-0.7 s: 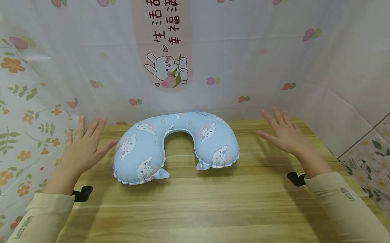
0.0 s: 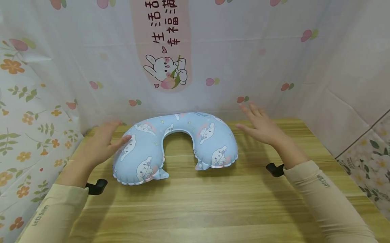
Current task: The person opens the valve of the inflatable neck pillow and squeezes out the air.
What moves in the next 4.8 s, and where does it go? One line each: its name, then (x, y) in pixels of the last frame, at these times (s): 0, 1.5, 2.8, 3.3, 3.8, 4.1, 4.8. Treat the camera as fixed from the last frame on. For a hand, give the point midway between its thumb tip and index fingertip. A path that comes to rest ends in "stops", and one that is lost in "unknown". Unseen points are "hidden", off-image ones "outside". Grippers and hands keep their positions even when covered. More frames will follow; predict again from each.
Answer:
blue inflatable neck pillow: (178, 123) (178, 122) (183, 123) (187, 124) (191, 125) (194, 126) (197, 126)
left hand: (126, 129) (135, 135) (141, 139) (145, 140) (148, 141) (152, 142) (156, 145)
right hand: (241, 115) (214, 130) unknown

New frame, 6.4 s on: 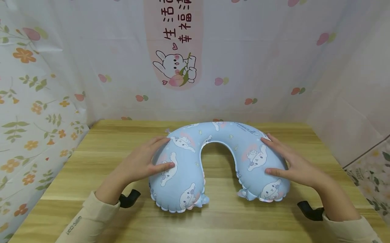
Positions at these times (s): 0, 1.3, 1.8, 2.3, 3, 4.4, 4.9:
blue inflatable neck pillow: (216, 132) (222, 134) (221, 137) (221, 140) (223, 138) stops
right hand: (266, 155) (243, 131) (211, 127) (194, 129) (186, 140) stops

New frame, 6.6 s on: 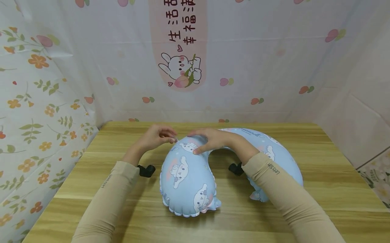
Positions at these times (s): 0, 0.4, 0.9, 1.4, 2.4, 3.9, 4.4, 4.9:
left hand: (177, 139) (179, 141) (180, 142) (180, 143) (177, 144) (185, 155) stops
right hand: (191, 144) (192, 146) (192, 147) (192, 149) (192, 149) (191, 156) stops

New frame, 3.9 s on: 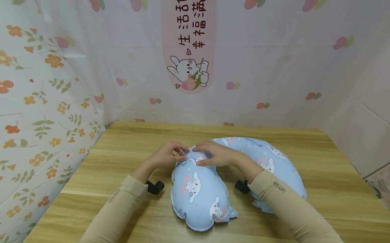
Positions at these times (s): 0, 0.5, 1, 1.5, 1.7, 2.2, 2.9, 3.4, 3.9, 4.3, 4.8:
right hand: (196, 157) (197, 159) (197, 160) (197, 161) (197, 161) (198, 162) (197, 163) (203, 153) (200, 159) (200, 161) unknown

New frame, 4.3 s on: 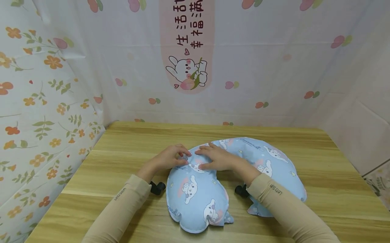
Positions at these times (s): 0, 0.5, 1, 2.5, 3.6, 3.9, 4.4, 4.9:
left hand: (192, 160) (191, 160) (191, 159) (192, 161) (189, 158) (180, 158) (182, 176) (187, 184)

